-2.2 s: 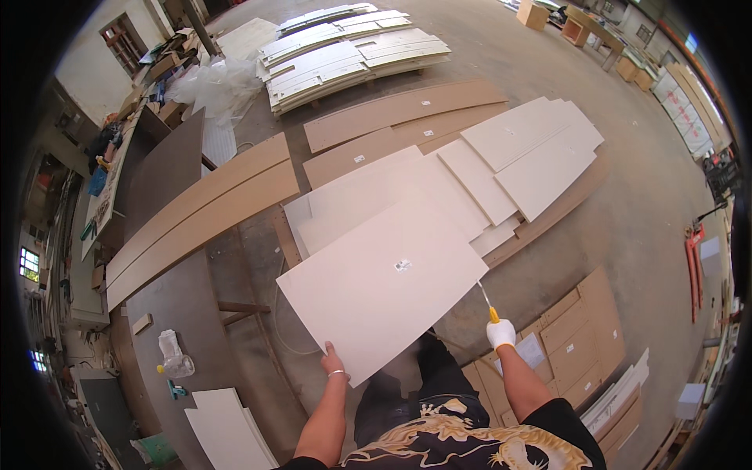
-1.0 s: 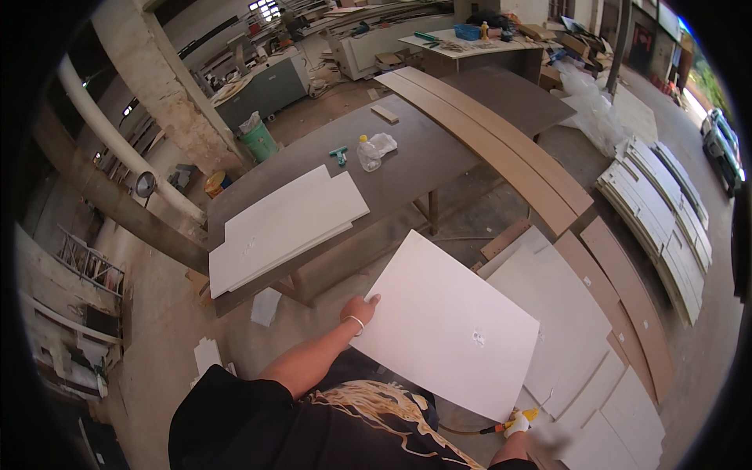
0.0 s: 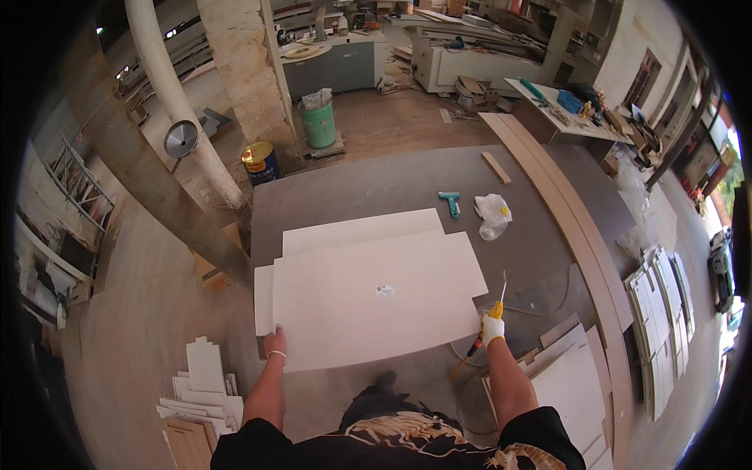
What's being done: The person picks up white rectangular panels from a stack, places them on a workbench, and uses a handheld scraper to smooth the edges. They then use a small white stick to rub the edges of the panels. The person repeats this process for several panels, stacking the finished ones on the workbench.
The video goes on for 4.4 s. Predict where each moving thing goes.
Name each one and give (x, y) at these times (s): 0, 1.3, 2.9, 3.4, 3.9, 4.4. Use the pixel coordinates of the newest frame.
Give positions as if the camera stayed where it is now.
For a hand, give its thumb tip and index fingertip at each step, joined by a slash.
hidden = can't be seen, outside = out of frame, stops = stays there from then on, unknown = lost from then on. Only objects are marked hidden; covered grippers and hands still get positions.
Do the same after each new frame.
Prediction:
wide white panel: (376, 300) (360, 251) (360, 251) (360, 251) (360, 251) hidden
wide white panel: (570, 394) (570, 394) (580, 427) (523, 386) (403, 309) (404, 267)
yellow air blow gun: (496, 311) outside outside (530, 464) (510, 329) (499, 341)
left hand: (278, 323)/(276, 335) (440, 379)/(440, 370) (494, 365)/(470, 369) (418, 362)/(404, 370) (286, 330)/(285, 343) (334, 336)/(322, 316)
right hand: (484, 311)/(482, 312) outside outside (525, 456)/(523, 453) (497, 331)/(496, 328) (489, 340)/(489, 337)

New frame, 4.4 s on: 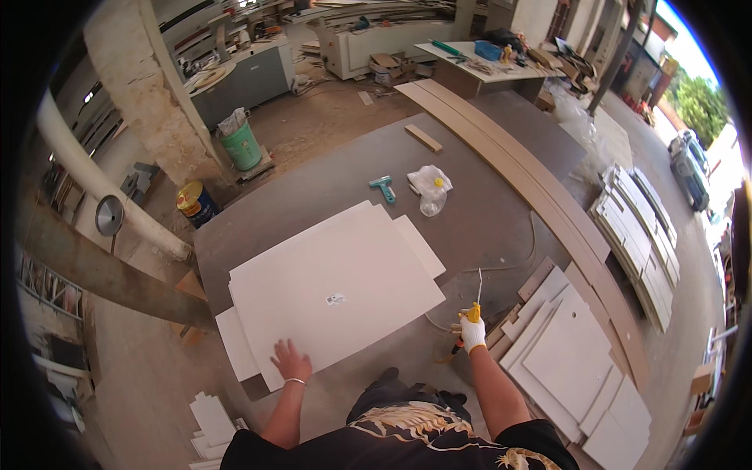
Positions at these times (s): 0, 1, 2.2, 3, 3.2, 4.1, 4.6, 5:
wide white panel: (333, 288) (558, 393) stops
long narrow white panel: (611, 444) (611, 444) (596, 442) (551, 416) (549, 411) (372, 327) (327, 311) (340, 294)
yellow air blow gun: (474, 313) (515, 451) outside (531, 461) (536, 448) (466, 322) (419, 315) (446, 407)
left hand: (310, 357)/(292, 342) (464, 363)/(460, 358) (546, 421)/(538, 421) (469, 379)/(459, 379) (455, 388)/(448, 383) (267, 403)/(265, 394) (234, 386)/(237, 387) (292, 345)/(280, 326)
right hand: (463, 315)/(463, 312) (512, 452)/(509, 451) outside (534, 455)/(529, 453) (539, 441)/(534, 438) (445, 320)/(447, 318) (405, 325)/(406, 319) (451, 414)/(448, 411)

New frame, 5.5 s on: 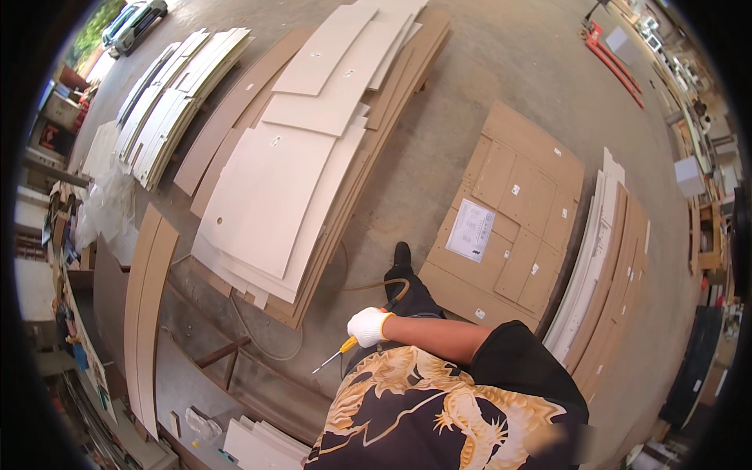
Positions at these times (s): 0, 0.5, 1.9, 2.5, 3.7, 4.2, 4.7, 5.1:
long narrow white panel: (325, 49) (325, 49) (329, 62) (321, 118) (306, 181) (304, 272) (313, 395) outside
yellow air blow gun: (349, 344) (369, 266) (370, 191) (374, 202) (389, 203) (368, 215) (314, 272) (273, 405)
left hand: (318, 436)/(310, 436) (305, 221)/(306, 227) (317, 141)/(316, 125) (293, 201)/(299, 212) (272, 308)/(284, 311) (302, 387)/(320, 396) outside/(389, 460) outside
right hand: (365, 339)/(364, 337) (386, 270)/(383, 271) (380, 192)/(380, 195) (383, 206)/(385, 207) (391, 210)/(393, 216) (353, 220)/(354, 222) (307, 291)/(304, 290) (282, 417)/(281, 412)

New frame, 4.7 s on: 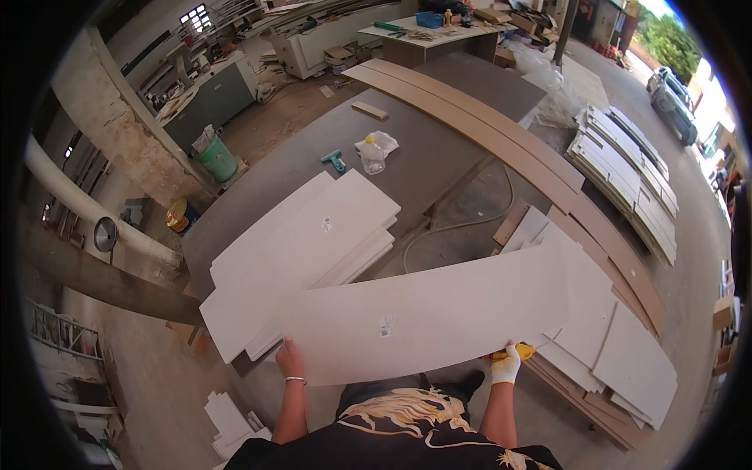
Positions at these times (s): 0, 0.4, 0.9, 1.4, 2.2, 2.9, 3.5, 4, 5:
long narrow white panel: (417, 320) (316, 282) (299, 266) (327, 220) hidden hidden hidden hidden hidden
large white panel: (637, 367) (637, 367) (637, 367) (637, 367) (637, 367) (629, 364) (626, 360) (599, 354) (551, 343)
yellow air blow gun: (523, 351) (405, 264) (387, 295) (419, 371) (522, 388) (549, 407) (551, 431) (561, 417) (548, 412)
left hand: (287, 335)/(295, 349) (225, 359)/(235, 371) (208, 339)/(202, 345) (308, 256)/(312, 234) (551, 346)/(540, 352) (578, 356)/(567, 352) (575, 365)/(567, 364) (523, 350)/(508, 353) (468, 323)/(461, 327)
right hand: (508, 340)/(508, 337) (389, 267)/(394, 267) (382, 303)/(380, 299) (421, 385)/(420, 378) (518, 396)/(514, 395) (551, 406)/(545, 407) (551, 423)/(545, 424) (558, 415)/(552, 419) (545, 400)/(543, 400)

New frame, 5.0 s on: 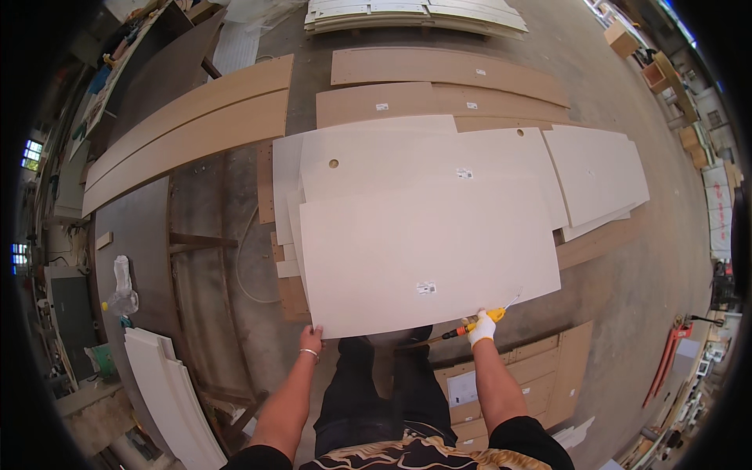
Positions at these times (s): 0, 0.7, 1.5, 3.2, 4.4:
large white panel: (429, 253) (431, 222) (410, 210) stops
yellow air blow gun: (495, 315) (418, 308) (512, 288) (518, 251) (204, 390)
left hand: (319, 322)/(318, 329) (323, 303)/(321, 302) (297, 410)/(299, 408) (367, 459)/(364, 459) (205, 425)/(194, 422)
right hand: (480, 307)/(479, 305) (406, 317)/(406, 319) (496, 293)/(498, 295) (501, 250)/(507, 256) (217, 390)/(225, 386)

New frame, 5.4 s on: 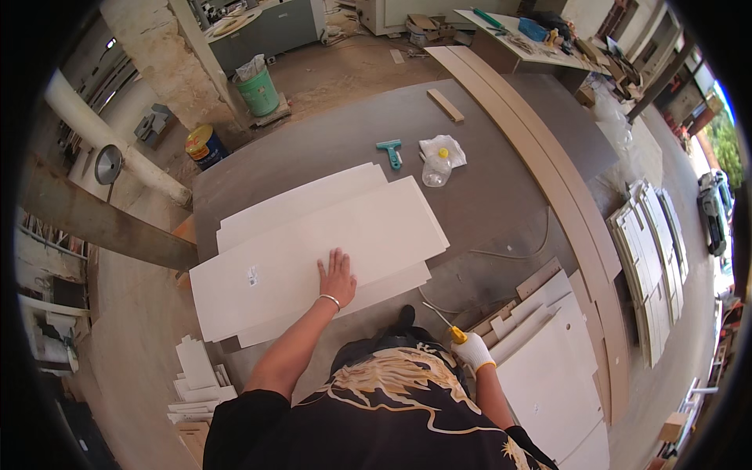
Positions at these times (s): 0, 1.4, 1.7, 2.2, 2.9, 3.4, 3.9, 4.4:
yellow air blow gun: (458, 336) (466, 319) (487, 357) (471, 343) (452, 301) hidden hidden hidden
teal handheld scraper: (390, 150) (390, 150) (390, 150) (390, 150) (390, 150) (386, 150) (412, 200) (428, 262)
left hand: (353, 277)/(345, 253) (383, 272)/(394, 255) (325, 285)/(331, 265) (313, 277)/(310, 253) (319, 261)/(302, 247) (328, 265)/(311, 247) (326, 263)/(309, 243) (319, 259)/(305, 241)
right hand: (451, 344)/(454, 344) (454, 326)/(453, 316) (479, 346)/(482, 344) (464, 344)/(464, 343) (470, 241)/(466, 234) (388, 158)/(392, 151) (418, 210)/(413, 196) (425, 289)/(434, 261)

